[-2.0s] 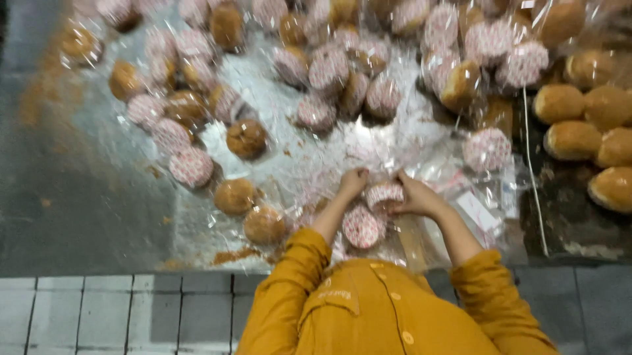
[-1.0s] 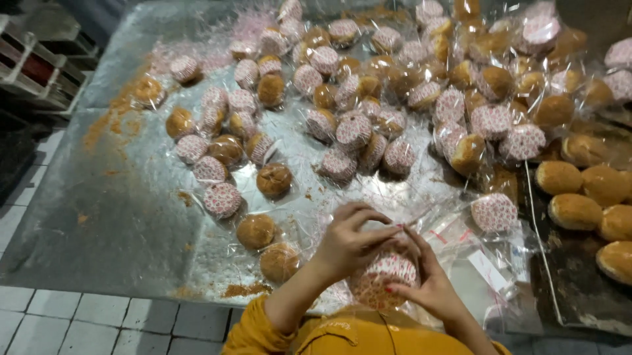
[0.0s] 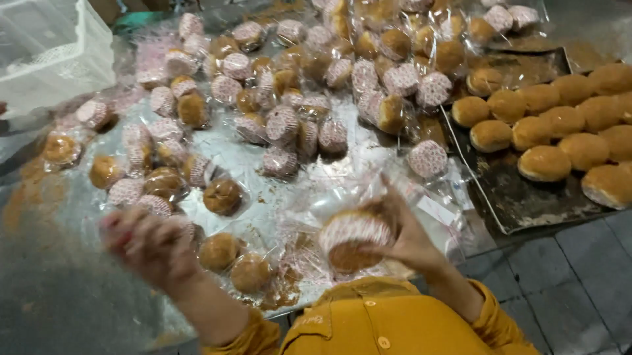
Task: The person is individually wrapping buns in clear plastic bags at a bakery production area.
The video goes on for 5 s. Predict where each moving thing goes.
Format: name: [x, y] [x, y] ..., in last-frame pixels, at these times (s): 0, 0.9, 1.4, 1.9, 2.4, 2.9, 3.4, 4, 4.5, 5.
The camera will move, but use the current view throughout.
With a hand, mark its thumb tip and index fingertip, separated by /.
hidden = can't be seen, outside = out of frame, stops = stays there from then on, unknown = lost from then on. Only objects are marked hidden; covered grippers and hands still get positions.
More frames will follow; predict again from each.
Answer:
bagged bun in pink patterned liner: [355, 240] [336, 215] [315, 177] [319, 213] [261, 185] [292, 133] hidden hidden hidden hidden
bagged bun in pink patterned liner: [282, 125] [282, 125] [282, 125] [282, 125] [282, 125] [299, 141] [323, 162] [329, 230] [342, 250] [340, 249]
left hand: [120, 239]/[120, 222] [293, 237]/[310, 229] [299, 213]/[300, 205] [304, 216]/[293, 195] [262, 194]/[256, 181] [290, 139]/[277, 143] [331, 184]/[322, 156] [334, 198]/[331, 175] [318, 204]/[321, 197] [348, 198]/[349, 195]
right hand: [356, 258]/[370, 186] [386, 236]/[386, 232] [352, 209]/[349, 193] [334, 208]/[331, 190] [325, 191]/[325, 180] [334, 185]/[335, 179] [323, 189]/[313, 131] [347, 257]/[354, 188] [362, 275]/[357, 200] [365, 294]/[351, 201]

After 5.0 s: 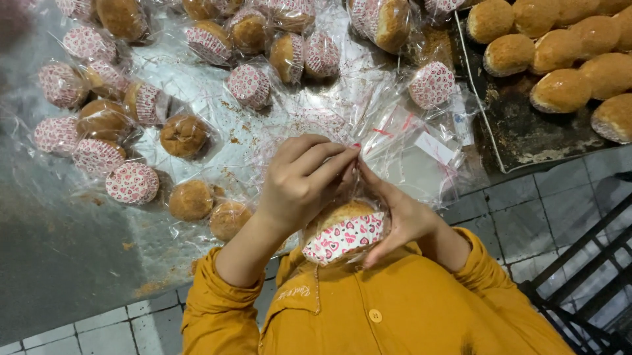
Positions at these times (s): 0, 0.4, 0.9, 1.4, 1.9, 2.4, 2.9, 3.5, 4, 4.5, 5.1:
bagged bun in pink patterned liner: [345, 234] [348, 186] [344, 211] [341, 215] [342, 215] [332, 199] [330, 195] [344, 208] [375, 176] [349, 185] [323, 185]
left hand: [351, 159]/[352, 154] [69, 163]/[77, 141] [337, 134]/[341, 130] [330, 147]/[337, 141] [320, 139]/[326, 140] [276, 123]/[282, 123] [161, 133]/[158, 130] [303, 139]/[305, 135] [131, 187]/[138, 193] [313, 161]/[333, 146] [279, 168]/[288, 169]
right hand: [367, 264]/[354, 162] [365, 208]/[370, 141] [354, 231]/[356, 163] [357, 237]/[358, 171] [356, 236]/[357, 170] [350, 218]/[350, 156] [345, 215]/[344, 159] [362, 224]/[359, 166] [410, 192]/[405, 138] [366, 210]/[367, 144] [360, 153]/[354, 157]

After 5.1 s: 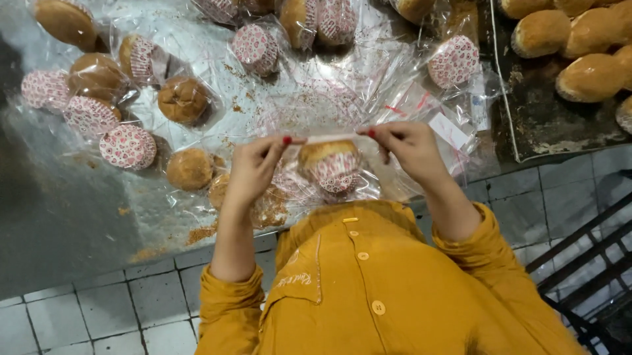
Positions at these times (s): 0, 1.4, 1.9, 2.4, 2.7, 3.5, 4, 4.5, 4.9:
bagged bun in pink patterned liner: [331, 165] [307, 146] [287, 189] stops
dark brown bun in clear bag: [183, 100] [183, 100] [183, 100] [183, 100] [183, 100] [183, 100] [183, 100] [183, 100] [81, 103]
bagged bun in pink patterned liner: hidden hidden hidden hidden hidden outside [439, 34] [355, 55] [256, 26]
heap of bagged buns: hidden outside outside outside outside outside [270, 20] [251, 27] [169, 20]
left hand: [287, 143]/[297, 145] [311, 147]/[300, 115] outside outside outside outside [329, 100]/[338, 73] [294, 113]/[282, 85] [201, 96]/[186, 54]
right hand: [375, 133]/[368, 137] [353, 82]/[348, 66] unknown

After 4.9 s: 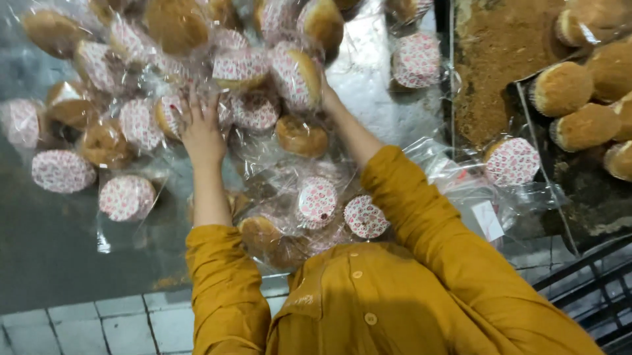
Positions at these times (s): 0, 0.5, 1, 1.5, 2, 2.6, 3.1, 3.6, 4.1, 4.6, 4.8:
bagged bun in pink patterned liner: [316, 201] [313, 192] [332, 229] [221, 186] hidden hidden hidden hidden hidden hidden hidden
bagged bun in pink patterned liner: [365, 216] [362, 215] [348, 181] stops
golden bun in clear bag: [216, 207] [216, 207] [216, 207] [218, 204] [220, 201] [344, 301] [372, 300] [386, 274] [380, 244] [360, 231] [351, 205]
heap of bagged buns: [202, 59] [219, 130] stops
left hand: [227, 129]/[217, 91] [330, 223]/[316, 192] [297, 235]/[309, 216] [187, 218]/[199, 203] [228, 207]/[226, 192] [314, 273]/[312, 271] [211, 296]/[261, 248] [372, 262]/[348, 222] [345, 249]/[357, 238] [342, 252]/[335, 222] [327, 219]/[322, 192]
right hand: [326, 70]/[318, 66] [369, 247]/[362, 209] [349, 283]/[351, 219] [380, 260]/[380, 226] [330, 255]/[324, 224] [345, 322]/[333, 246] [365, 322]/[397, 236] [381, 290]/[432, 212] [435, 234]/[417, 229] [404, 246]/[396, 218] [380, 213]/[379, 185]

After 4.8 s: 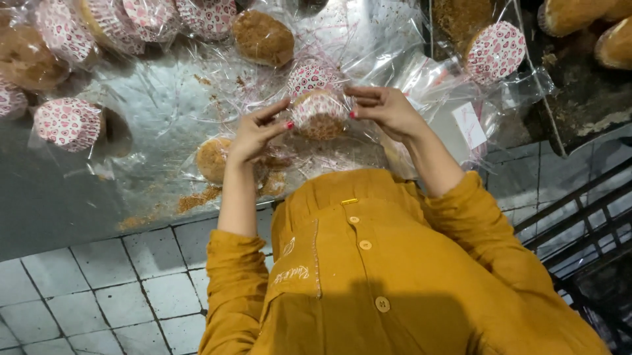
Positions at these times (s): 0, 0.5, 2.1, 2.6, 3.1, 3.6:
golden bun in clear bag: [214, 159] [214, 159] [319, 123] [353, 156] [340, 201] [408, 142]
left hand: [292, 128]/[286, 99] [314, 150]/[303, 87] [308, 226]/[253, 116] [311, 125]/[310, 112] [372, 119]/[364, 119] [202, 140]/[195, 150]
right hand: [350, 115]/[349, 89] [343, 103]/[341, 92] [341, 135]/[340, 61] [357, 177]/[392, 89] [349, 231]/[365, 114] [408, 151]/[500, 75]

